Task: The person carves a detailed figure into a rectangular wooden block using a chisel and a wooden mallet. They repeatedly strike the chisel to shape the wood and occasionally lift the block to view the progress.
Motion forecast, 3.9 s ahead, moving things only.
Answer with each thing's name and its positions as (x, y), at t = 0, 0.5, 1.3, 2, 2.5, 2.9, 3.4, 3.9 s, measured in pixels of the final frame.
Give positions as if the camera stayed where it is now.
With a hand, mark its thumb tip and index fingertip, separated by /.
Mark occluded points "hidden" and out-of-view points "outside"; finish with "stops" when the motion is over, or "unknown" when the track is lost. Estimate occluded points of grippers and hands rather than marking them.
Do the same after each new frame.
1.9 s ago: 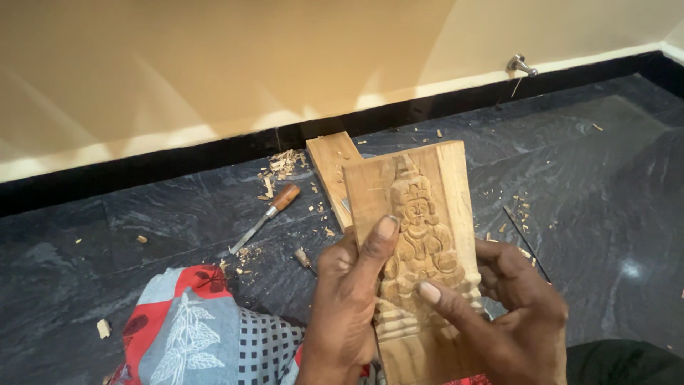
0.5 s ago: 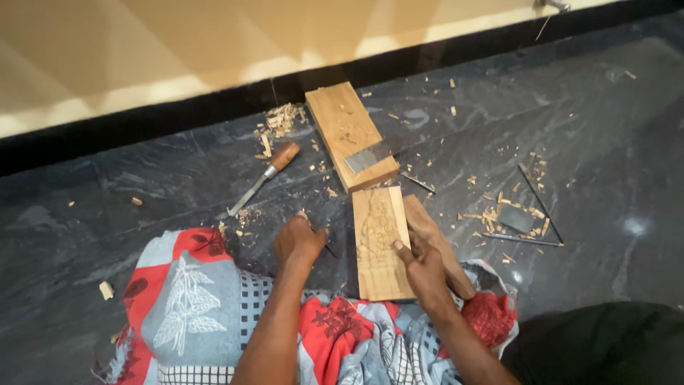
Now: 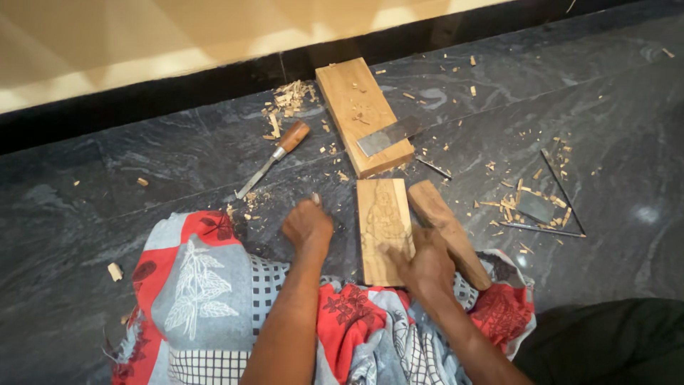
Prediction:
small chisel with dull brown handle: (317, 206) (318, 200) (321, 201) (322, 198) (328, 194) (334, 200) (344, 207) (345, 208)
left hand: (320, 201)/(313, 209) (323, 199)/(319, 195) (326, 199)/(327, 197) (328, 192)/(330, 194) (336, 195)/(330, 188) (343, 203)/(338, 192) (354, 215)/(350, 203) (360, 215)/(359, 211)
right hand: (383, 250)/(410, 227) (376, 285)/(407, 218) (367, 288)/(406, 230) (354, 276)/(404, 226) (378, 277)/(404, 213) (377, 276)/(410, 217) stops

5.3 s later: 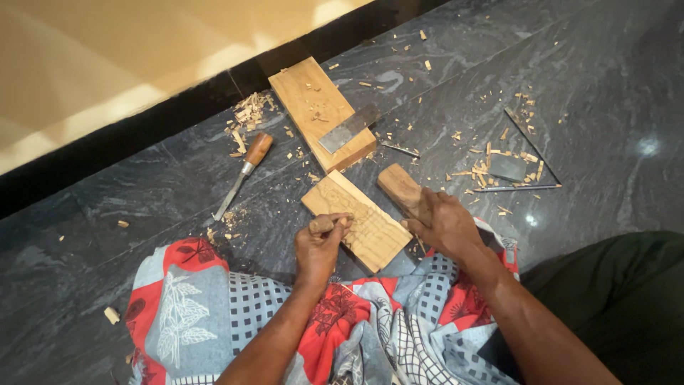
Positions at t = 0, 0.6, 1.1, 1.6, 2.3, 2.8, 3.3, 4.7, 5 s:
carved wooden block with figure: (357, 221) (357, 221) (357, 221) (357, 221) (357, 221) (357, 221) (333, 230) (294, 264) (291, 263)
small chisel with dull brown handle: (326, 224) (327, 222) (327, 223) (332, 224) (297, 220) (274, 218) (285, 223) (266, 208) (288, 207)
wooden club mallet: (417, 205) (416, 203) (414, 202) (416, 202) (403, 235) (434, 204) (400, 211) stops
left hand: (343, 222)/(345, 216) (345, 222)/(347, 216) (346, 220)/(347, 214) (349, 220)/(341, 232) (348, 233)/(349, 217) (287, 210)/(290, 208) (297, 213)/(306, 215) (280, 214)/(278, 207) (296, 219)/(300, 202)
right hand: (409, 224)/(428, 188) (414, 225)/(429, 187) (414, 225)/(428, 186) (420, 226)/(432, 198) (421, 255)/(419, 217) (421, 219)/(441, 204) (369, 253)/(378, 253) (353, 291)/(349, 236) (357, 286)/(349, 239)

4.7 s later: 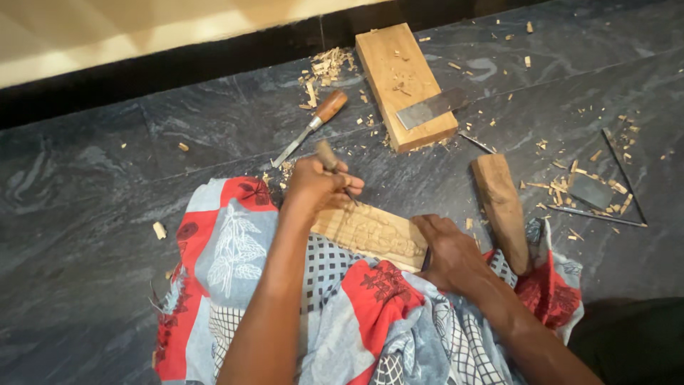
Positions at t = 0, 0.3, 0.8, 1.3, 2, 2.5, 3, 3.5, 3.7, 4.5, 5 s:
carved wooden block with figure: (370, 232) (367, 231) (368, 230) (362, 231) (370, 226) (411, 199) (553, 167) (596, 162) (595, 162) outside outside
small chisel with dull brown handle: (333, 167) (356, 171) (359, 171) (373, 170) (333, 142) (334, 143) hidden hidden hidden hidden (507, 236)
left hand: (346, 176)/(345, 169) (363, 185)/(369, 169) (371, 173)/(369, 166) (369, 186)/(377, 176) (337, 150)/(342, 147) (332, 150)/(331, 149) (376, 143)/(388, 110) (377, 138)/(379, 84) (380, 140)/(380, 83) (481, 250)/(504, 234) (507, 269)/(529, 246)
right hand: (405, 273)/(412, 217) (412, 269)/(411, 219) (414, 267)/(409, 225) (411, 271)/(404, 226) (407, 272)/(418, 220) (462, 201)/(470, 189) (647, 212)/(638, 164) outside/(678, 163) outside/(674, 160) outside outside

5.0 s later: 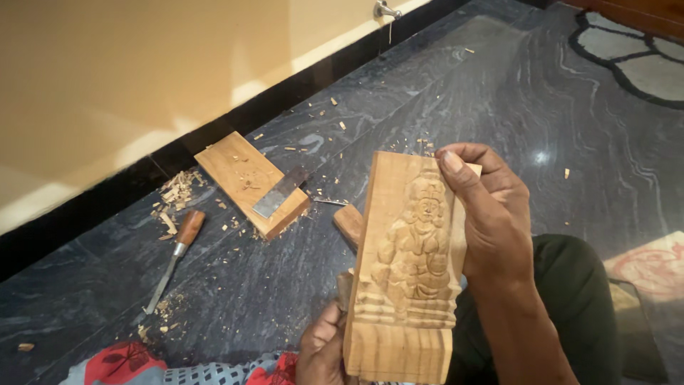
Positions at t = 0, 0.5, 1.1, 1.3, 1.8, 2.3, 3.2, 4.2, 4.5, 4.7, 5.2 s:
carved wooden block with figure: (410, 267) (414, 268) (416, 264) (415, 264) (401, 262) (280, 284) (262, 323) (281, 291) (286, 286) (284, 286) (291, 256)
small chisel with dull brown handle: (344, 290) (352, 289) (354, 286) (353, 286) (337, 283) (201, 238) (188, 266) (200, 275) (223, 281) (223, 285) (221, 296)
left hand: (353, 320)/(365, 289) (360, 317)/(374, 292) (362, 316)/(376, 291) (361, 313)/(376, 289) (344, 308)/(361, 287) (212, 245)/(215, 242) (192, 266)/(197, 263) (199, 286)/(200, 287) (226, 301)/(213, 289) (247, 267)/(234, 252) (292, 264)/(293, 257)
right hand: (454, 159)/(445, 153) (458, 160)/(442, 157) (464, 155)/(444, 154) (467, 154)/(447, 152) (456, 159)/(438, 150) (333, 275)/(337, 258) (316, 342)/(327, 318) (342, 289)/(304, 236) (351, 263)/(297, 229) (344, 251)/(295, 227) (311, 314)/(323, 244)

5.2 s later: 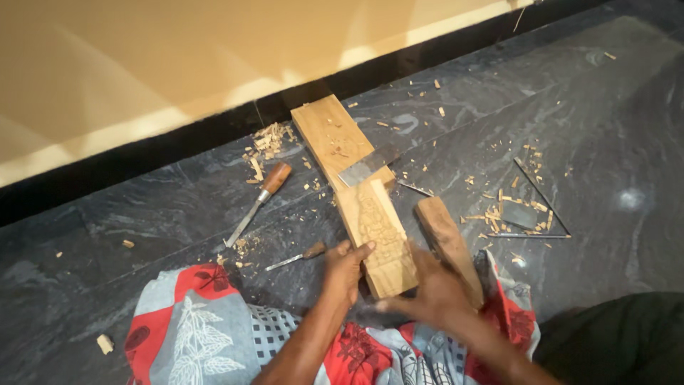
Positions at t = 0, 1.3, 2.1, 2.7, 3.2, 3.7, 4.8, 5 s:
small chisel with dull brown handle: (301, 256) (358, 257) (381, 241) (373, 242) (373, 243) (372, 242) (373, 248) (372, 248)
left hand: (373, 245)/(374, 238) (366, 265)/(376, 262) (378, 253)/(347, 234) (368, 253)/(348, 235) (371, 252)/(350, 236) (369, 254)/(350, 236) (368, 252)/(343, 229) (367, 253)/(344, 229)
right hand: (389, 301)/(414, 234) (396, 291)/(405, 243) (393, 266)/(385, 240) (388, 267)/(376, 239) stops

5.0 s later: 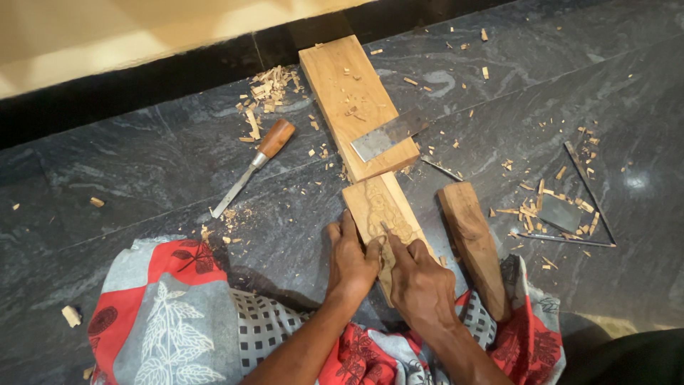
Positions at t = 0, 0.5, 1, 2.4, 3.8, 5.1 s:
carved wooden block with figure: (387, 235) (386, 234) (387, 235) (404, 237) (395, 235) (395, 234)
small chisel with dull brown handle: (388, 244) (389, 240) (387, 233) (383, 225) (402, 234) (394, 232)
left hand: (376, 241)/(352, 210) (377, 241)/(353, 210) (377, 242)/(345, 209) (358, 236)/(358, 220) (391, 259)/(357, 214) (392, 258)/(357, 212)
right hand: (399, 265)/(392, 234) (399, 264)/(392, 231) (398, 263)/(390, 229) (355, 258)/(364, 248) (420, 264)/(408, 234) (402, 261)/(399, 233)

